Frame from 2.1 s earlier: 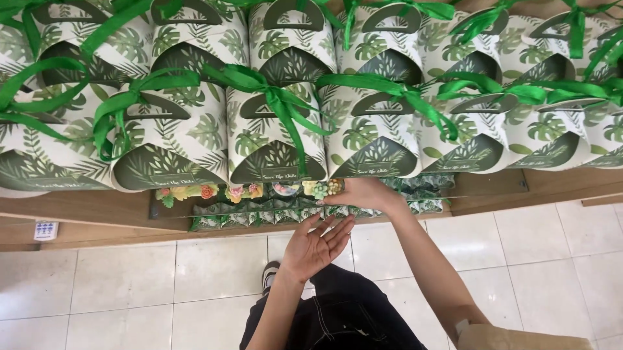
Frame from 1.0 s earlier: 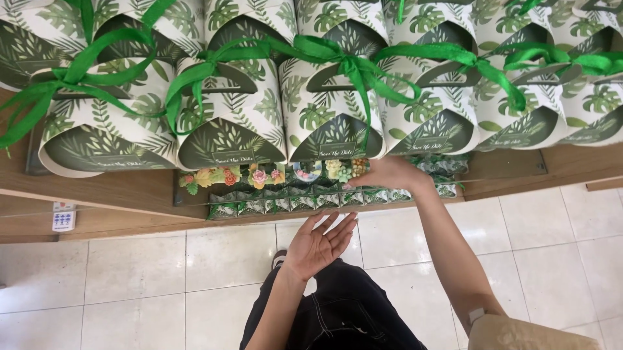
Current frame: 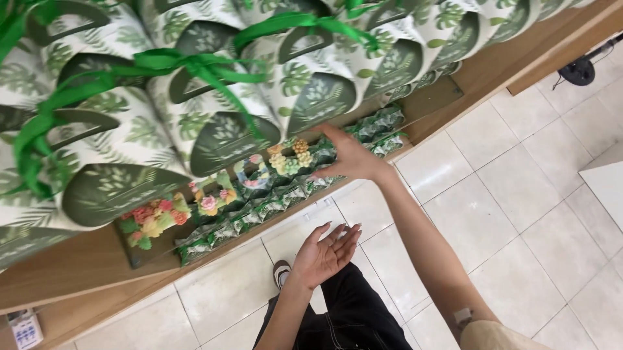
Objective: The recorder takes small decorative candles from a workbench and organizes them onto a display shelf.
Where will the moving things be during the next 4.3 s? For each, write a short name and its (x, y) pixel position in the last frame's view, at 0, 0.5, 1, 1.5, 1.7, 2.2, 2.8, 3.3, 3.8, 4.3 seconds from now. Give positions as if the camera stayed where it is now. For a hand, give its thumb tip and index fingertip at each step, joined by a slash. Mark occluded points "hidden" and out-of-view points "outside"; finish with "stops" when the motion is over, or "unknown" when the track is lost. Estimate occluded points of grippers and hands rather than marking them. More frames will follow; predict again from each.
left hand: (327, 225)/(342, 227) (345, 210)/(359, 211) (463, 191)/(475, 196) (603, 177)/(615, 182) (616, 143)/outside outside outside outside outside outside
right hand: (316, 176)/(314, 127) (304, 168)/(299, 119) (523, 206)/(530, 185) outside outside outside outside outside outside outside

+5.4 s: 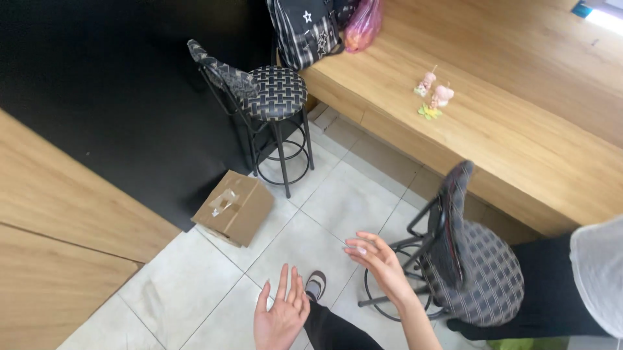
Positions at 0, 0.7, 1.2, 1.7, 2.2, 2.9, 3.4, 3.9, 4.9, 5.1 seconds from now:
pink heart candle on white base: (443, 95) (443, 95) (443, 95) (443, 95) (443, 95) (428, 93) (436, 31) (407, 20) outside (279, 6)
left hand: (267, 286)/(285, 267) (320, 122)/(335, 120) (361, 75)/(376, 78) (385, 72)/(396, 75) (383, 82)/(393, 85) (380, 80)/(389, 83) (406, 59)/(412, 67) (394, 46)/(397, 50) (317, 20)/(314, 20) (277, 45)/(271, 45)
right hand: (362, 250)/(356, 234) (391, 121)/(393, 116) (433, 97)/(439, 98) (461, 76)/(468, 75) (425, 107)/(432, 92) (423, 110)/(430, 93) (432, 54)/(452, 34) (405, 38)/(419, 21) (333, 20)/outside (293, 37)/outside

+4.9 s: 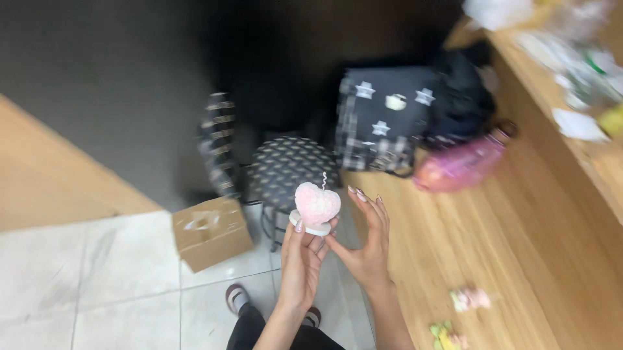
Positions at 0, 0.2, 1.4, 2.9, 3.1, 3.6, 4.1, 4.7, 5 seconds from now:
pink heart candle on white base: (315, 208) (200, 218) outside hidden hidden hidden hidden hidden hidden
left hand: (298, 224)/(310, 206) (202, 237)/(219, 213) outside unknown
right hand: (326, 234)/(359, 199) (234, 237)/(249, 195) outside unknown

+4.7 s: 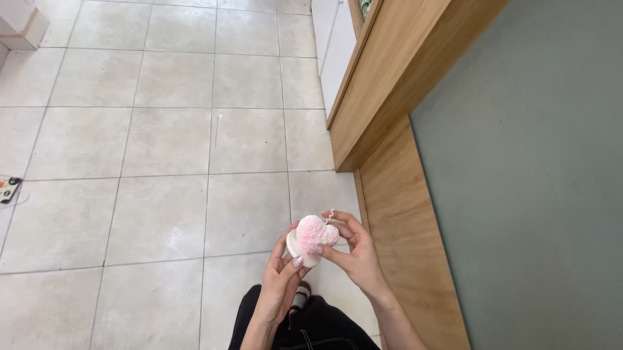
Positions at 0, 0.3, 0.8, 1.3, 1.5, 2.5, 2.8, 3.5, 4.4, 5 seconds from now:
pink heart candle on white base: (312, 238) (298, 167) (283, 56) (287, 1) outside outside outside outside outside outside
left hand: (302, 257)/(298, 227) (289, 180)/(288, 163) (271, 64)/(277, 59) (279, 14)/(281, 13) outside outside outside outside outside outside
right hand: (318, 251)/(325, 217) (300, 173)/(307, 149) (280, 61)/(295, 48) outside outside outside outside outside outside outside

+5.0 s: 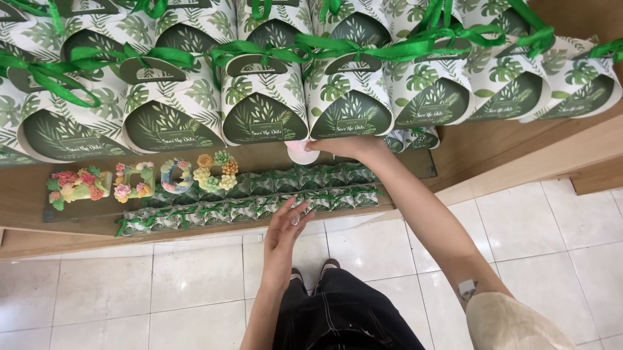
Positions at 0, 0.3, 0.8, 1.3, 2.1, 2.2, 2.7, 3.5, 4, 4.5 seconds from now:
pink heart candle on white base: (302, 150) (303, 145) (306, 166) stops
green and orange succulent wreath candle: (216, 171) (216, 171) (216, 171) (224, 188) (274, 185) (277, 185) (279, 186) (276, 184) (277, 201) (277, 201)
left hand: (295, 220)/(294, 199) (296, 220)/(296, 200) (244, 232)/(212, 213) (240, 230)/(215, 197) (280, 230)/(262, 191) (282, 230)/(263, 192) (289, 235)/(266, 195) (287, 239)/(261, 195) (291, 293)/(290, 249) (420, 349)/(433, 303)
right hand: (310, 147)/(314, 133) (312, 138)/(314, 116) (262, 213)/(269, 173) (235, 216)/(260, 176) (284, 217)/(311, 178) (286, 217)/(312, 178) (287, 219)/(313, 177) (289, 218)/(314, 176) (313, 245)/(345, 212) (456, 314)/(497, 301)

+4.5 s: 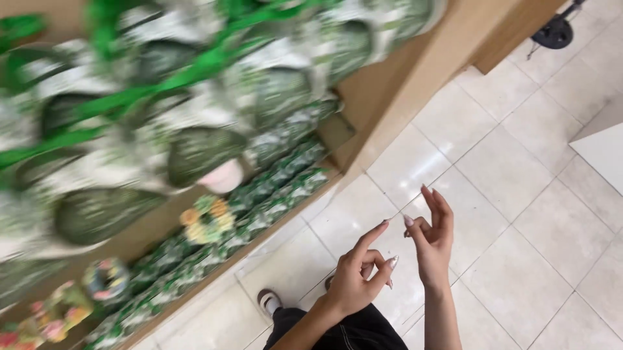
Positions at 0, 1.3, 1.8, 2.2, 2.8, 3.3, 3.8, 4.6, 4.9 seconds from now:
left hand: (392, 264)/(385, 222) outside outside outside outside outside outside outside outside
right hand: (409, 220)/(432, 191) outside outside outside outside outside outside outside outside

